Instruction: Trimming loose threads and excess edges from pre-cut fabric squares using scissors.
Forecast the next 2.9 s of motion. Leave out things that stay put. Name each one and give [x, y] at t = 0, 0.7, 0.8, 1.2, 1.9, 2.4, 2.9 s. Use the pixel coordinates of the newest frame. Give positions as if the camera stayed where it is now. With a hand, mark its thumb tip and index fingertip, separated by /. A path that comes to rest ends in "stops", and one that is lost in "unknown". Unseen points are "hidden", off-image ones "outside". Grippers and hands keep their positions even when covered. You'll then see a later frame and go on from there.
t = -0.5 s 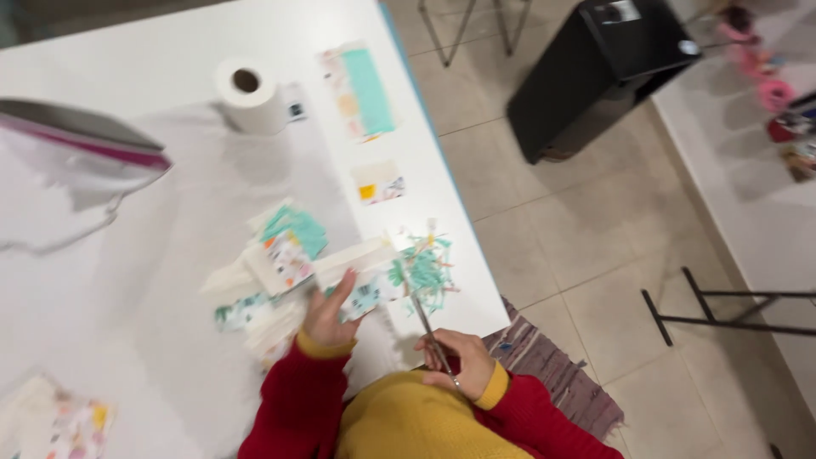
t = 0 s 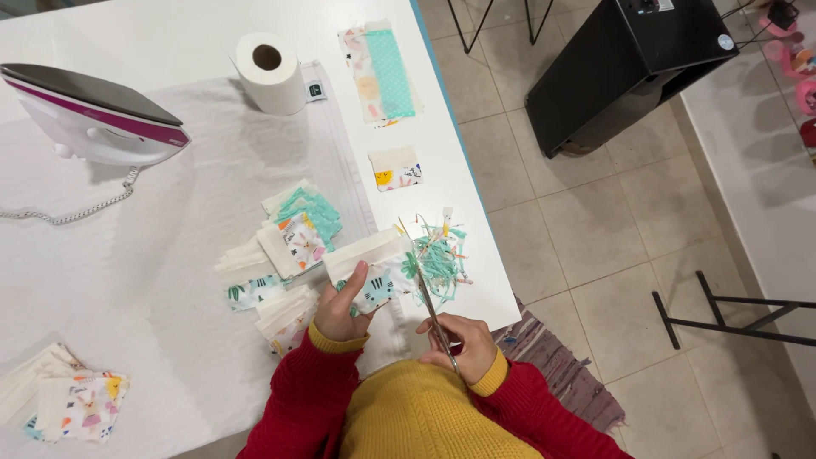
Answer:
metal scissors: [430, 306] [434, 306] [438, 309] [439, 307] [443, 309] [455, 265] [452, 279]
fabric square with teal print and cream band: [367, 269] [379, 276] [384, 281] [390, 280] [390, 282] [395, 285] [366, 279]
left hand: [384, 298]/[366, 260] [387, 295]/[381, 267] [391, 294]/[397, 275] [380, 279]/[395, 270] [381, 277]/[398, 270] [368, 283]/[390, 265] [345, 285]/[358, 262]
right hand: [419, 363]/[423, 335] [422, 357]/[436, 343] [421, 351]/[433, 338] [420, 344]/[436, 339] [424, 343]/[436, 341] [438, 286]/[434, 284] [439, 300]/[434, 299]

